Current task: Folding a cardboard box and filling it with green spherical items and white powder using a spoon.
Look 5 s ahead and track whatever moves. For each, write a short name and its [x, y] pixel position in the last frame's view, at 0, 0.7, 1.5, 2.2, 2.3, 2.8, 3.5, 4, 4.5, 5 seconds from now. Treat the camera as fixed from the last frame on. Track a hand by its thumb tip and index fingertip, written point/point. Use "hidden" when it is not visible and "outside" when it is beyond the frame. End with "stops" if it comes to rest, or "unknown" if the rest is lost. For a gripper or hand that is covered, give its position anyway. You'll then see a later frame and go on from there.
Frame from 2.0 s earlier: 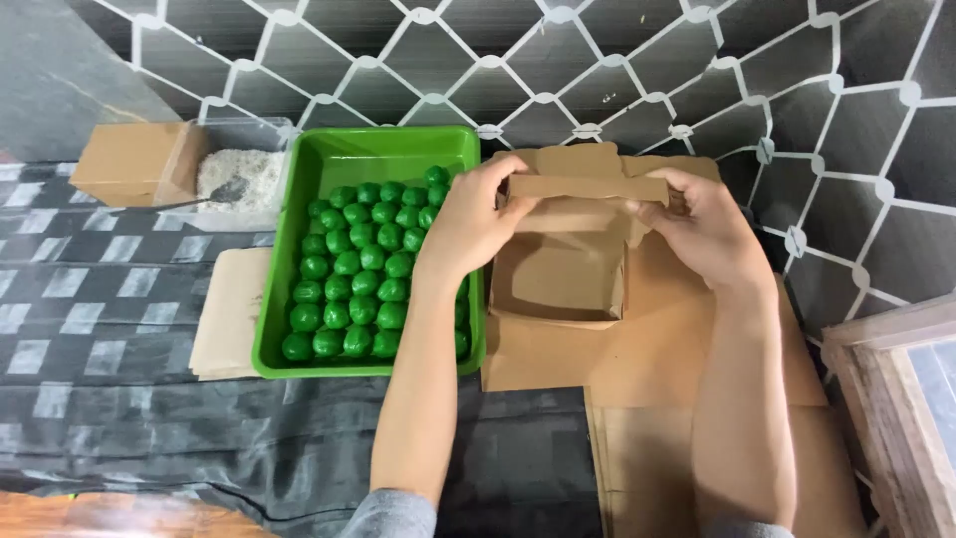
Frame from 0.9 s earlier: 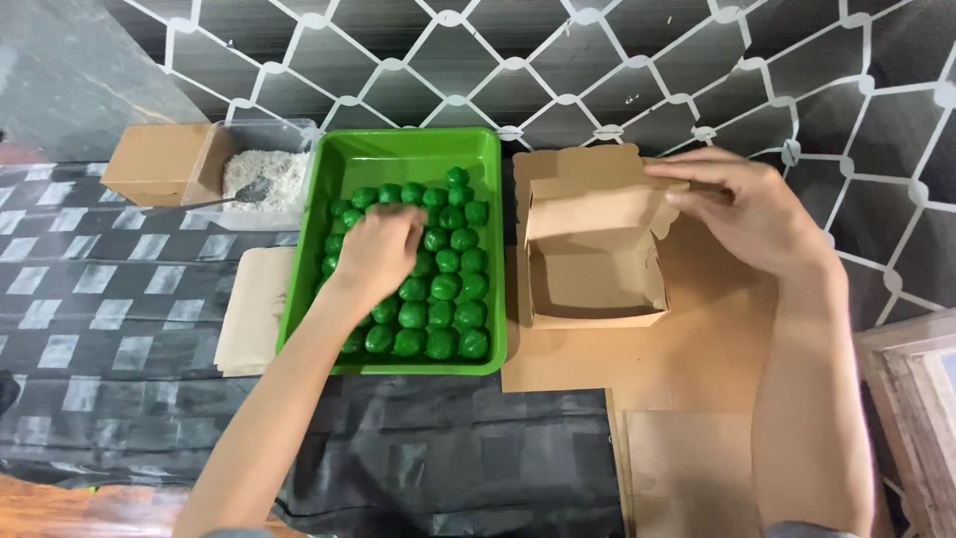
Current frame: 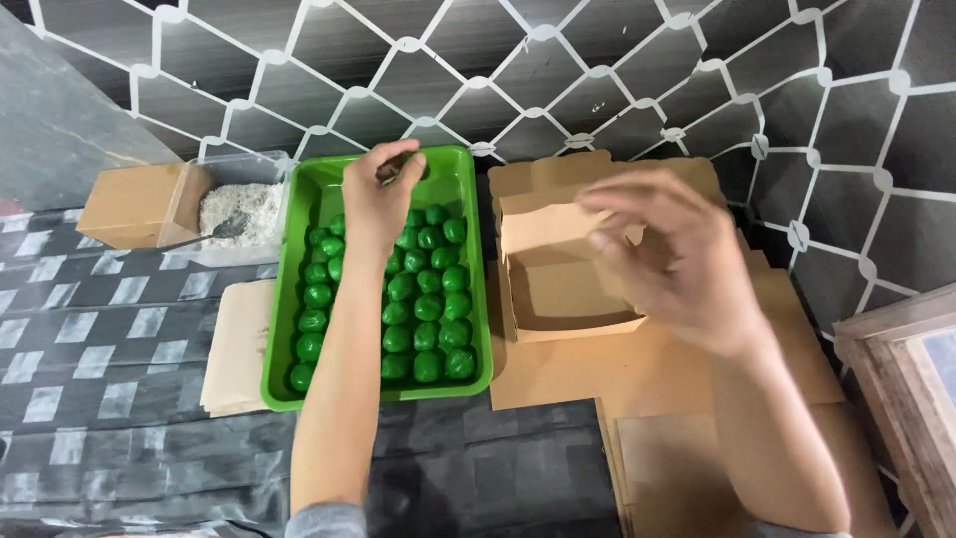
beige paper liner sheet: [242, 345] [242, 345] [242, 345] [201, 307] [247, 304] [503, 294] [581, 279] [573, 288] [561, 292] [578, 281]
left hand: [422, 157]/[420, 146] [417, 184]/[425, 165] [262, 324]/[218, 350] [185, 313]/[180, 320] [233, 314]/[243, 317] [445, 310]/[456, 284] [535, 323]/[532, 304] [537, 332]/[527, 318] [542, 335]/[526, 320] [579, 306]/[598, 311]
right hand: [596, 237]/[583, 206] [542, 279]/[515, 253] [552, 298]/[530, 270] [555, 297]/[534, 270] [539, 302]/[520, 258] [552, 277]/[531, 258] [640, 289]/[623, 263] [620, 274]/[608, 252] [591, 298]/[573, 279] [628, 229]/[628, 164]

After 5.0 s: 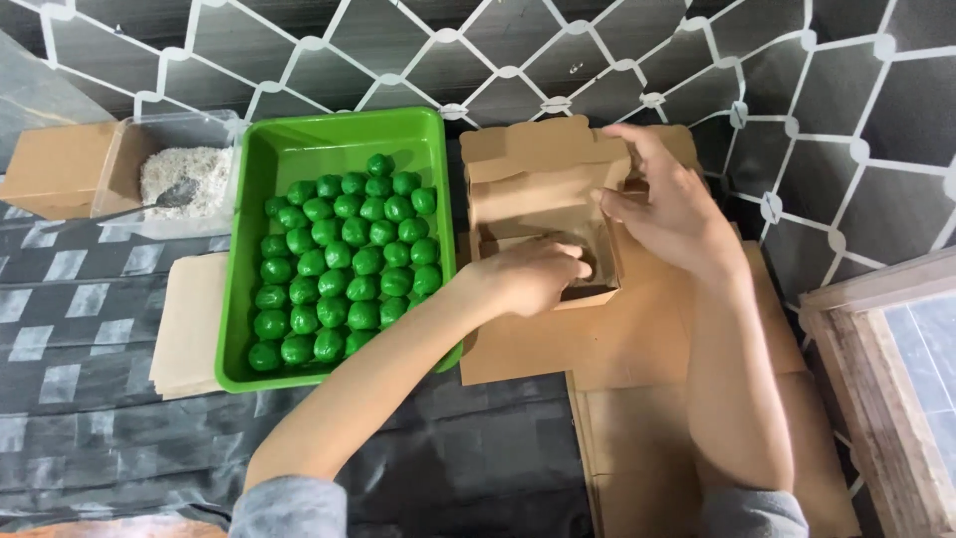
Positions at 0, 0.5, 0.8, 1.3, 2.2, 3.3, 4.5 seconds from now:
beige paper liner sheet: [550, 257] [565, 262] [534, 267] [525, 269] [539, 269] stops
glossy green ball: [379, 164] [379, 164] [379, 164] [379, 164] [376, 152] [510, 264] [494, 254]
left hand: [551, 283]/[569, 288] [532, 270]/[537, 272] [456, 238]/[443, 223] [353, 215]/[337, 178] [390, 165]/[375, 147] [467, 257]/[444, 271] [484, 273]/[468, 264]
right hand: [601, 204]/[602, 134] [638, 199]/[675, 174] [548, 268]/[528, 267] [525, 290]/[518, 287] [602, 307]/[563, 239] [514, 284]/[514, 258] [513, 281]/[518, 279]

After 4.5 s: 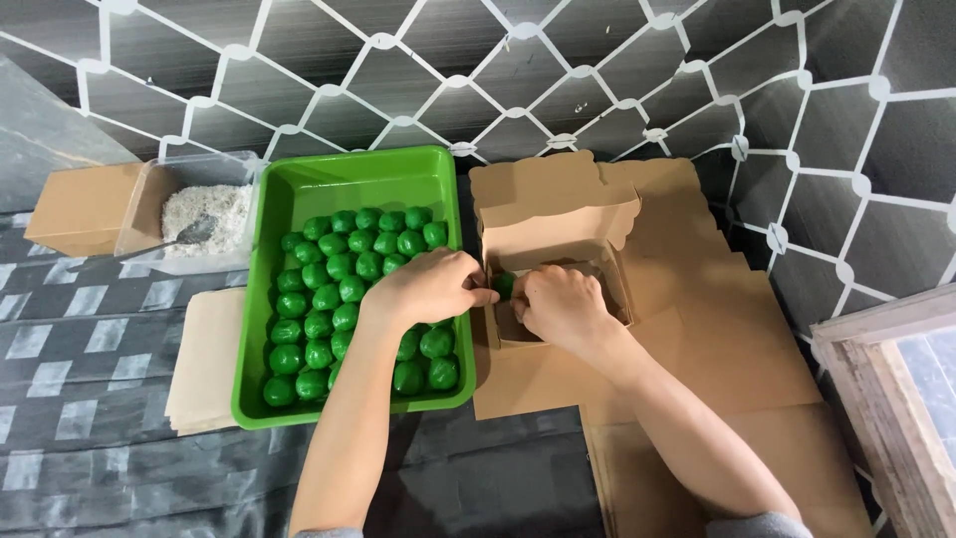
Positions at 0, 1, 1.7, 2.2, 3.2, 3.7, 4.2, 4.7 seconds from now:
open brown cardboard box with lid: [556, 273] [555, 271] [555, 271] [555, 271] [535, 229] [543, 218] [547, 239] [559, 243]
glossy green ball: [503, 282] [514, 239] stops
glossy green ball: [315, 229] [315, 229] hidden hidden [464, 214] [484, 226] [504, 238] [525, 249]
left hand: [494, 303]/[478, 293] [407, 270]/[401, 258] [366, 232]/[331, 208] [312, 229]/[308, 213] [477, 224]/[461, 190] [536, 366]/[525, 347] [528, 406]/[546, 360] [537, 273]/[516, 220]
right hand: [522, 309]/[527, 306] [530, 285]/[531, 283] [559, 271]/[549, 251] [579, 272]/[583, 268] [593, 176]/[555, 154] [581, 151]/[569, 134] [574, 154]/[558, 150] [570, 238]/[567, 211]

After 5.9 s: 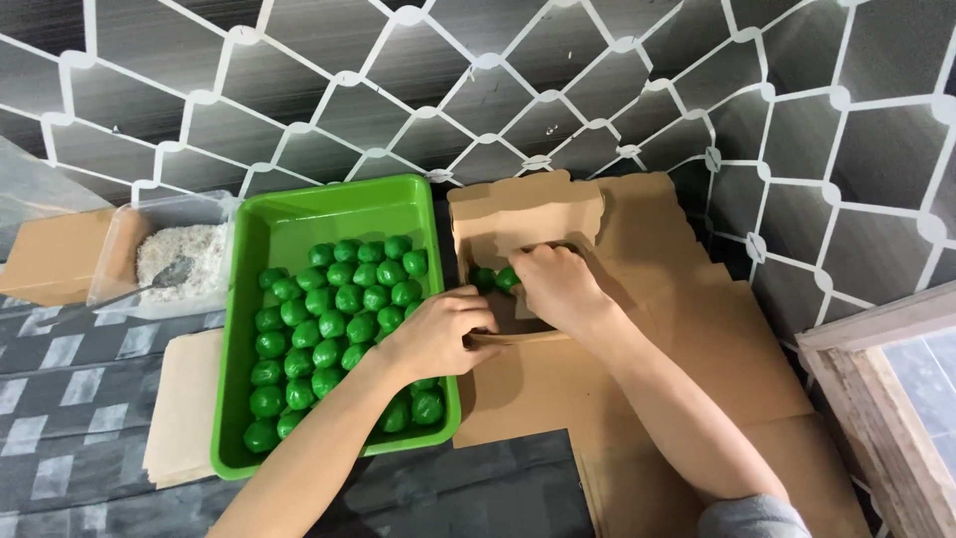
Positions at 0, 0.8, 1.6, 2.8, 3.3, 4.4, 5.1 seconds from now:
glossy green ball: [321, 256] [321, 256] [318, 246] [493, 270] [539, 278] [528, 273] [529, 270]
left hand: [503, 345]/[484, 338] [512, 355]/[489, 336] [322, 247]/[322, 243] [493, 295]/[476, 253] [501, 304]/[490, 303] [474, 292]/[478, 294] [351, 253]/[350, 241]
right hand: [534, 282]/[530, 279] [535, 297]/[535, 293] [587, 305]/[580, 232] [490, 282]/[470, 260] [560, 287]/[554, 276] [553, 273]/[556, 280] [571, 282]/[585, 277]

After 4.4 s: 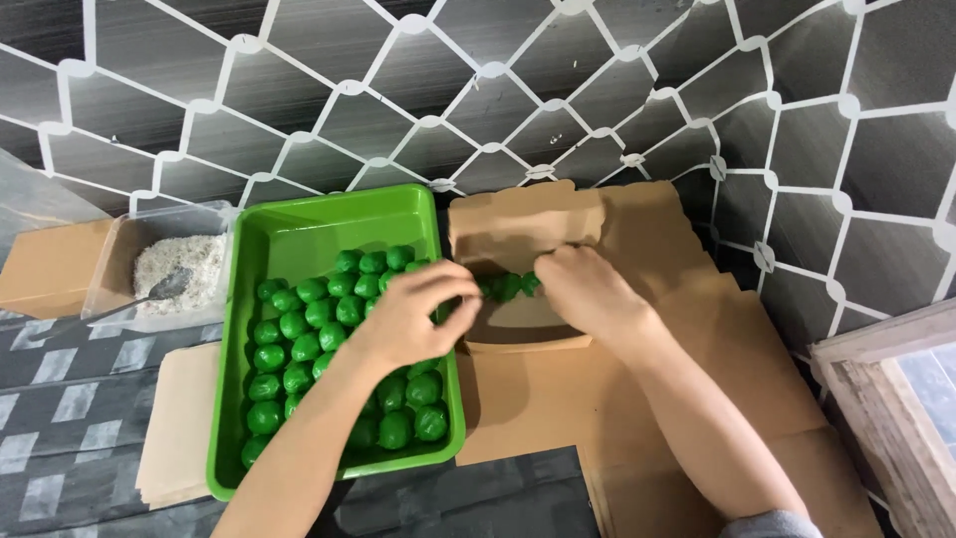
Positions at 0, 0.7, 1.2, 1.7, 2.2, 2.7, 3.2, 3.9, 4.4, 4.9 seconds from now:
glossy green ball: [347, 262] [347, 255] [343, 232] [478, 264] [549, 262] hidden hidden hidden [557, 273] [557, 273]
glossy green ball: [372, 262] [372, 262] [372, 262] [372, 262] [372, 262] [372, 262] [372, 262] [372, 262] [368, 244] [363, 227]
left hand: [476, 302]/[480, 304] [349, 262]/[348, 249] [360, 231]/[345, 210] [494, 279]/[454, 243] [529, 331]/[515, 315] [519, 349]/[495, 339] [523, 351]/[494, 342] [520, 349]/[503, 340] [376, 239]/[356, 230] [385, 232]/[362, 217]
right hand: [556, 282]/[558, 289] [574, 292]/[588, 287] [574, 281]/[586, 277] [512, 287]/[466, 244] [555, 278]/[531, 257] [569, 281]/[561, 284] [577, 287]/[562, 277] [564, 310]/[562, 303] [585, 276]/[584, 271] [570, 281]/[551, 247]

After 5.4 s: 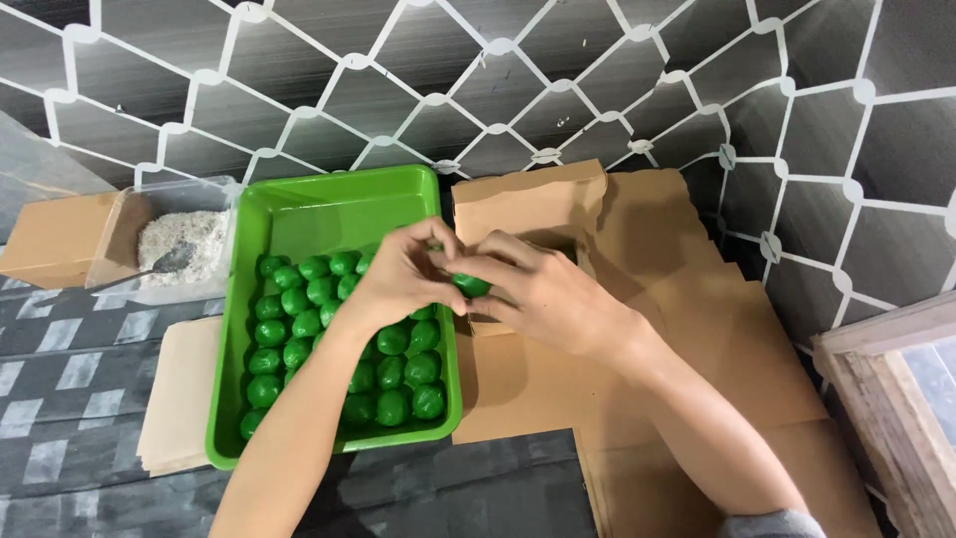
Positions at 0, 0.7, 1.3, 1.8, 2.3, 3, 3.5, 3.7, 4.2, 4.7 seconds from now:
glossy green ball: [471, 281] [500, 292] [494, 292] [485, 295] stops
glossy green ball: [401, 236] [401, 236] [401, 236] [401, 236] [402, 233] [402, 230] [464, 284] [474, 284] [517, 283] [519, 290]
left hand: [473, 316]/[455, 265] [447, 266]/[449, 233] [447, 265]/[453, 235] [455, 272]/[460, 239] [424, 241]/[437, 228] [407, 239]/[390, 222] [461, 312]/[465, 267] [479, 316]/[476, 271] [473, 285]/[470, 269] [475, 304]/[473, 281]
right hand: [470, 304]/[447, 264] [506, 309]/[508, 297] [507, 277]/[520, 289] [511, 284]/[512, 300] [532, 268]/[523, 261] [554, 275]/[536, 251] [477, 306]/[451, 263] [479, 301]/[461, 272] [522, 305]/[511, 284] [525, 296]/[520, 282]

